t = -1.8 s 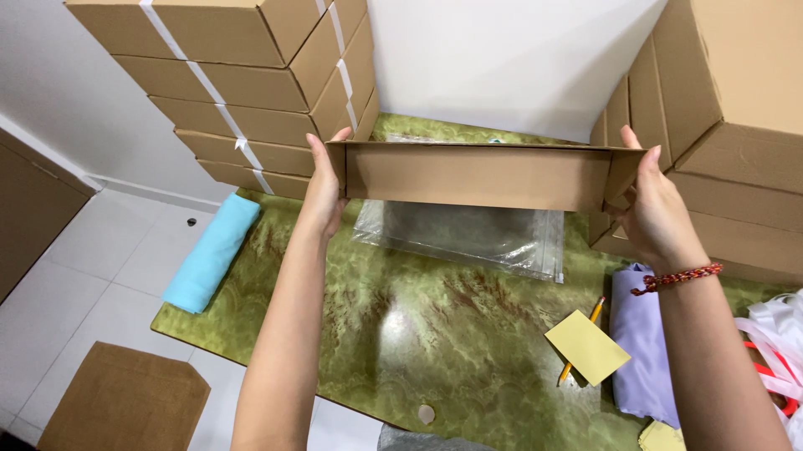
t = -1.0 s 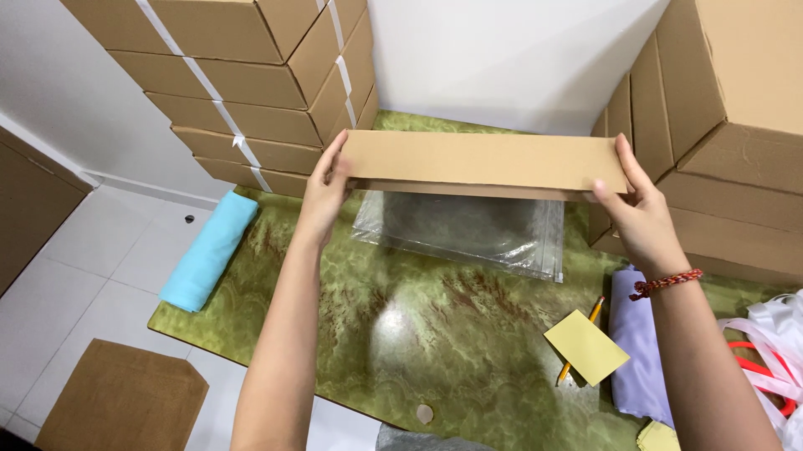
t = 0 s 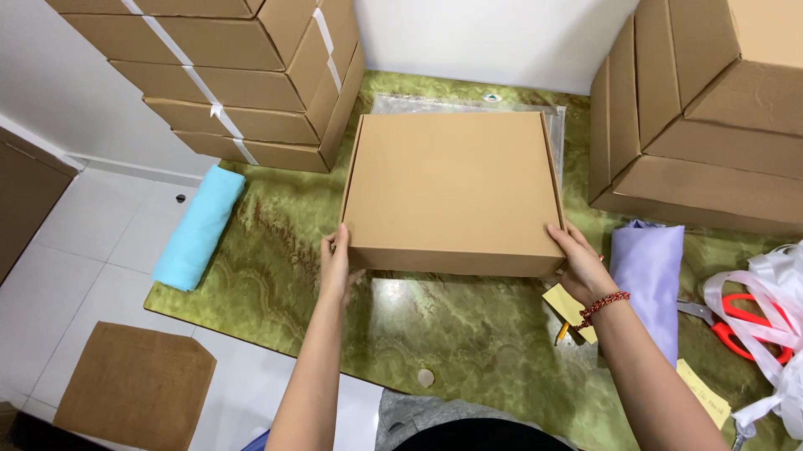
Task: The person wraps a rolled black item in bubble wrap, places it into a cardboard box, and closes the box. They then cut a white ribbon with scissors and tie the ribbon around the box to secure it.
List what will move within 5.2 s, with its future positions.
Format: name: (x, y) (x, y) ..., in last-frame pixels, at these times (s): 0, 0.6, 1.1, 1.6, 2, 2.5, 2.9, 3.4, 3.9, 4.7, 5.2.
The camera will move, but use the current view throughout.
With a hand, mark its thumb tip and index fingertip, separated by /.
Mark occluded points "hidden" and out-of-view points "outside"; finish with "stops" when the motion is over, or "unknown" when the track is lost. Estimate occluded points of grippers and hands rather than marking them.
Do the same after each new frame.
brown cardboard box: (452, 190) (430, 229) stops
white ribbon strip: (747, 311) (747, 311) (747, 311) (759, 294) (684, 272) (592, 302) (579, 317) (541, 315) (479, 342) (341, 426) outside
stack of handwritten yellow notes: (703, 395) (703, 395) (703, 395) (703, 395) (703, 395) (703, 395) (703, 395) (703, 395) (703, 395) (703, 395) outside
left hand: (345, 219)/(345, 230) (319, 255)/(325, 277) (460, 251)/(444, 229) (612, 275)/(616, 257) (613, 232)/(607, 246) (558, 274)/(554, 259) (542, 297)/(550, 270) (495, 285)/(504, 273) (431, 328)/(435, 307) (267, 357)/(287, 346) outside/(97, 407)
right hand: (548, 220)/(560, 215) (528, 269)/(537, 249) (643, 272)/(636, 256) (702, 301)/(720, 295) (641, 278)/(630, 254) (550, 316)/(536, 306) (643, 322)/(659, 310) (609, 311)/(609, 292) (552, 307)/(570, 277) (571, 400)/(589, 375) (612, 422)/(633, 407)

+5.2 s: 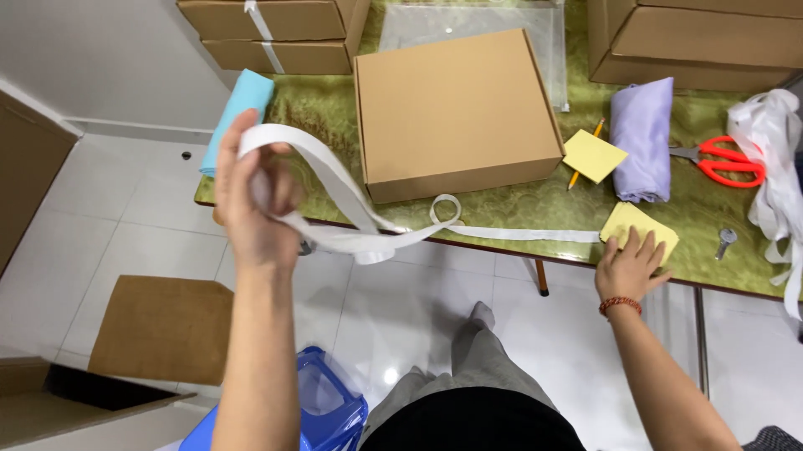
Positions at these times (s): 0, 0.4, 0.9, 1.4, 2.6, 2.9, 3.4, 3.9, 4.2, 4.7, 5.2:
white ribbon strip: (345, 213) (422, 217) (426, 225) (383, 244) (228, 259) (320, 268) (352, 259) (467, 210) (558, 143) (618, 95) (608, 85)
red-handled scissors: (716, 159) (716, 159) (716, 159) (716, 159) (716, 159) (716, 159) (716, 159) (716, 159) (716, 159) (696, 169) (698, 185)
left hand: (259, 154)/(252, 115) (419, 162)/(424, 131) (403, 150)/(423, 153) (350, 150)/(371, 188) (61, 246)/(15, 207) (316, 268)/(321, 220) (336, 251)/(334, 267) (459, 173)/(445, 181) (584, 85)/(560, 93) (629, 50)/(608, 58) (615, 32)/(596, 41)
right hand: (614, 241)/(631, 230) (612, 249)/(622, 230) (498, 243)/(502, 241) (450, 296)/(451, 289) (362, 269)/(360, 274) (330, 269)/(326, 269) (385, 248)/(377, 252) (491, 218)/(480, 215) (567, 194)/(558, 188) (701, 191)/(710, 159) (694, 194)/(707, 181)

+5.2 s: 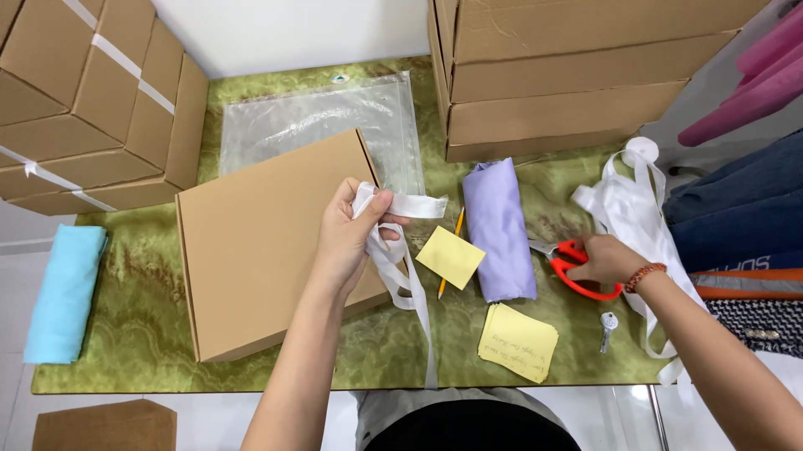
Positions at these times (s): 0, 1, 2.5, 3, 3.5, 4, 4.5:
white ribbon strip: (399, 251) (409, 269) (370, 301) (403, 331) (362, 314) (375, 314) (401, 330)
red-handled scissors: (571, 263) (553, 247) (473, 330) (451, 370) (446, 389) (460, 376) (457, 381)
left hand: (388, 192)/(377, 198) (408, 216)/(384, 181) (386, 272)/(374, 276) (399, 290)/(393, 308) (369, 300)/(362, 305) (370, 306)/(365, 317) (401, 327)/(440, 265)
right hand: (567, 279)/(581, 254) (536, 256)/(540, 224) (490, 349)/(440, 357) (483, 398)/(419, 404) (485, 436)/(406, 419) (510, 405)/(418, 415) (503, 419)/(418, 419)

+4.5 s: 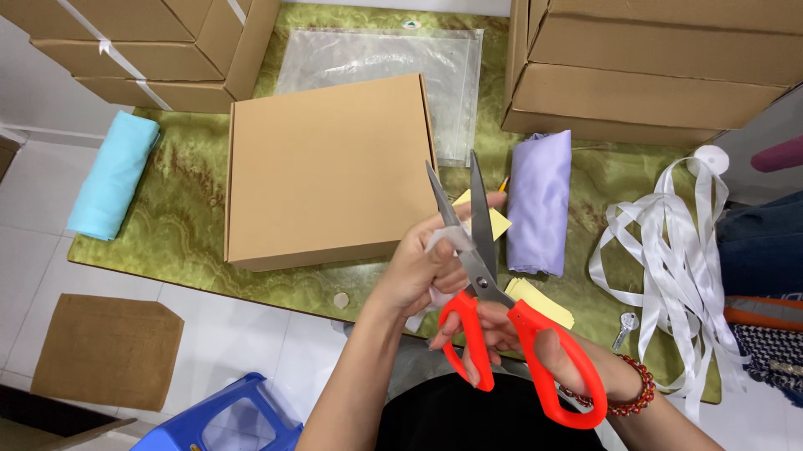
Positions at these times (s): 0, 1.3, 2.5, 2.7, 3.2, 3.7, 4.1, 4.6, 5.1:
white ribbon strip: (442, 251) (434, 235) (451, 244) (443, 250) (427, 272) (288, 332) (44, 408) outside outside
red-handled scissors: (496, 298) (512, 290) (611, 222) (606, 210) (601, 214) stops
left hand: (447, 241)/(492, 201) (426, 215)/(412, 247) (439, 193)/(492, 212) (432, 199)/(483, 219) (423, 230)/(471, 245) (267, 295)/(330, 290) outside/(83, 346) outside outside
right hand: (545, 329)/(441, 334) (569, 309)/(488, 347) (585, 242)/(623, 227) (584, 228)/(624, 212) (491, 230)/(480, 216) (315, 306)/(313, 301) (228, 391)/(231, 382) outside/(241, 399) outside/(174, 410)

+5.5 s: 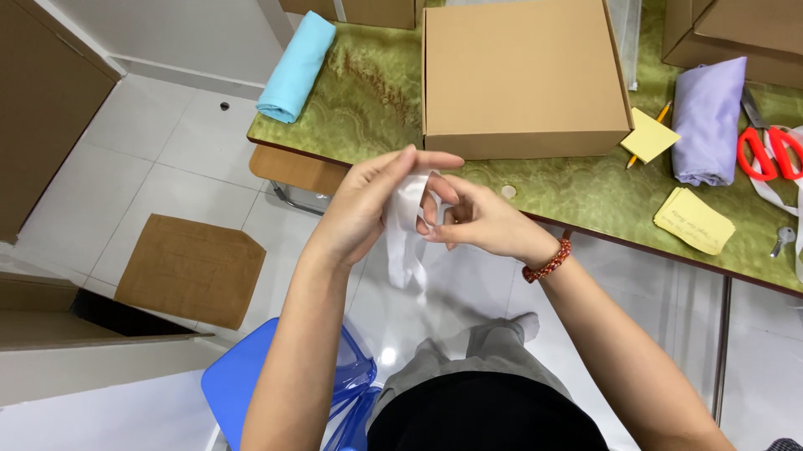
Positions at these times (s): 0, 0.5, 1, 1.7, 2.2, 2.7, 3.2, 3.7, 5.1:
white ribbon strip: (405, 223) (432, 204) (425, 188) (447, 167) (446, 129) (404, 131) (402, 182) (426, 169) (538, 140)
left hand: (413, 145)/(454, 155) (414, 164)/(445, 143) (436, 89)/(461, 65) (416, 115)/(428, 103) (458, 119)/(467, 113) (378, 66)/(391, 50) (282, 196)/(279, 211) (436, 114)/(448, 137) (461, 130)/(448, 142)
right hand: (425, 237)/(413, 190) (505, 145)/(491, 136) (475, 169)/(455, 169) (480, 77)/(478, 81) (475, 37)/(477, 46) (441, 160)/(427, 183) (487, 166)/(477, 171) (432, 157)/(433, 162) (624, 146)/(624, 159)

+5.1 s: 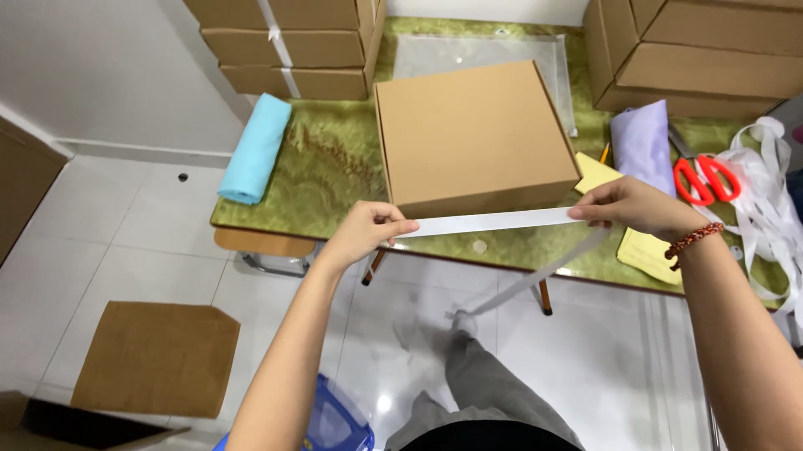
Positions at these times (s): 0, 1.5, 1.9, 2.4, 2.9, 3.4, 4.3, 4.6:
brown cardboard box: (474, 138) (473, 136) (472, 143) (479, 133) (492, 141) (496, 110) (472, 48) (470, 46)
white ribbon strip: (492, 222) (471, 135) (472, 143) (474, 120) (472, 108) (578, 150) (526, 116) (529, 112)
left hand: (418, 225)/(407, 237) (378, 146)/(378, 154) (379, 159)/(382, 165) (378, 138)/(381, 143) (360, 162)/(366, 165) (367, 138)/(371, 142) (393, 91)/(392, 96) (419, 78)/(414, 91)
right hand: (571, 217)/(573, 227) (559, 124)/(557, 130) (558, 140)/(556, 146) (562, 135)/(552, 135) (570, 118)/(565, 120) (571, 88)/(570, 94) (545, 65)/(544, 74) (542, 73)/(550, 81)

